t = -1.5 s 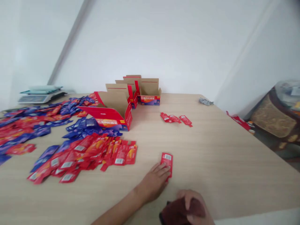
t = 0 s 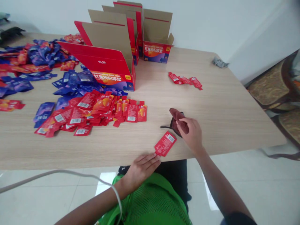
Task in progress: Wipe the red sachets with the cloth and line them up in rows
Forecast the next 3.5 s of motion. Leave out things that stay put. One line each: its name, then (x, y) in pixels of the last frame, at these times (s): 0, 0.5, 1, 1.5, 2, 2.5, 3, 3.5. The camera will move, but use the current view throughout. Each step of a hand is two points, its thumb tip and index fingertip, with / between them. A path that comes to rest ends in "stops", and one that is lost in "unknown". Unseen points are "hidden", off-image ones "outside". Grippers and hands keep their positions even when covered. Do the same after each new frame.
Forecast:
dark brown cloth: (178, 122) (166, 131) (156, 146) (169, 133) (182, 123) (192, 137) stops
red sachet: (165, 144) (164, 147) (166, 141) (163, 147) (165, 144) (165, 145) (153, 143) (136, 110)
left hand: (154, 167)/(161, 163) (154, 167)/(161, 162) (155, 167)/(161, 162) (154, 167)/(162, 163) (154, 167)/(162, 163) (155, 165)/(162, 157) (141, 150)/(146, 144) (126, 111)/(124, 112)
right hand: (177, 126)/(177, 123) (170, 134)/(169, 132) (160, 149)/(157, 147) (170, 139)/(170, 135) (182, 125)/(183, 123) (191, 136)/(196, 134) stops

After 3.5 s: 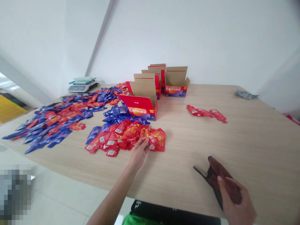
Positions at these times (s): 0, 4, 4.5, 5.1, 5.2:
dark brown cloth: (222, 181) hidden (232, 189) (180, 184) (181, 178)
red sachet: (157, 138) (163, 140) stops
red sachet: (192, 110) (196, 153) (190, 189) (187, 178) (187, 178)
left hand: (149, 139)/(147, 139) (192, 162)/(196, 158) (185, 214)/(189, 196) (183, 214)/(189, 208) (182, 213)/(189, 207)

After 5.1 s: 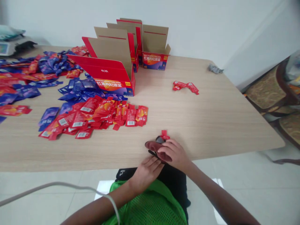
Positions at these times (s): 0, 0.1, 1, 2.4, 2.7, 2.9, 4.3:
dark brown cloth: (158, 149) (159, 145) (160, 134) (167, 142) (163, 145) (161, 134) (193, 141)
red sachet: (164, 143) (164, 144) (165, 148) (163, 147) (163, 144) (164, 148) (135, 115)
left hand: (160, 169)/(165, 164) (160, 169)/(165, 163) (160, 168)/(166, 162) (161, 167)/(166, 164) (161, 167)/(166, 163) (160, 167)/(166, 162) (127, 128)/(135, 120)
right hand: (162, 152)/(161, 151) (162, 148)/(160, 147) (162, 137)/(160, 136) (168, 147)/(168, 143) (164, 149)/(164, 147) (163, 136)/(163, 135) (194, 140)/(199, 140)

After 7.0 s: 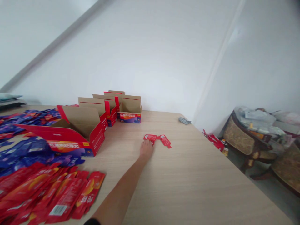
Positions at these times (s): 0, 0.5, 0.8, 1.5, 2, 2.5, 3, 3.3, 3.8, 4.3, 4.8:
red sachet: (152, 137) (145, 165) outside outside outside outside outside outside outside outside outside
left hand: (155, 146)/(152, 142) (138, 168)/(138, 172) outside/(111, 216) outside outside outside outside outside outside outside outside

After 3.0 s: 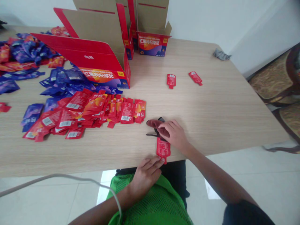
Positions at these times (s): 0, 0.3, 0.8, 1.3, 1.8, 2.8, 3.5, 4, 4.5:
dark brown cloth: (157, 128) (170, 129) (161, 128) (197, 130) (200, 133) (199, 134) (159, 126) (160, 146) (166, 112)
red sachet: (164, 146) (164, 145) (164, 146) (164, 144) (164, 147) (164, 136) stops
left hand: (161, 171)/(160, 172) (162, 172)/(161, 172) (161, 171)/(160, 174) (163, 173)/(168, 168) (160, 168)/(167, 163) (169, 168)/(170, 153) (166, 163)/(168, 155) (164, 163)/(166, 160) (166, 163)/(167, 155)
right hand: (160, 129)/(160, 128) (172, 133)/(173, 130) (164, 130)/(163, 128) (199, 130)/(204, 129) (202, 133)/(205, 132) (200, 132)/(205, 132) (161, 128)/(160, 126) (165, 148)/(164, 147) (165, 115)/(165, 113)

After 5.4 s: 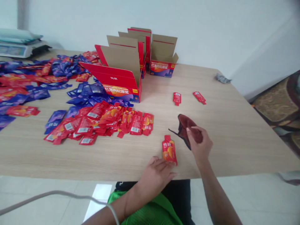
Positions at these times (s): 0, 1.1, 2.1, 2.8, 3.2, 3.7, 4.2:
dark brown cloth: (188, 131) (202, 151) (200, 151) (200, 152) (199, 153) hidden hidden
red sachet: (169, 151) (166, 148) (131, 118) (137, 121) (141, 121) (136, 121) (136, 121)
red sachet: (177, 98) (177, 98) (177, 98) (177, 98) (177, 98) (177, 97) (178, 110)
left hand: (176, 176)/(175, 166) (169, 148)/(169, 136) (136, 119)/(134, 111) (138, 124)/(138, 117) (150, 126)/(151, 120) (184, 109)/(183, 101) (185, 121)/(181, 114)
right hand: (188, 130)/(192, 127) (203, 151)/(207, 149) (202, 150)/(205, 149) (201, 150)/(204, 149) (200, 152)/(201, 150) unknown

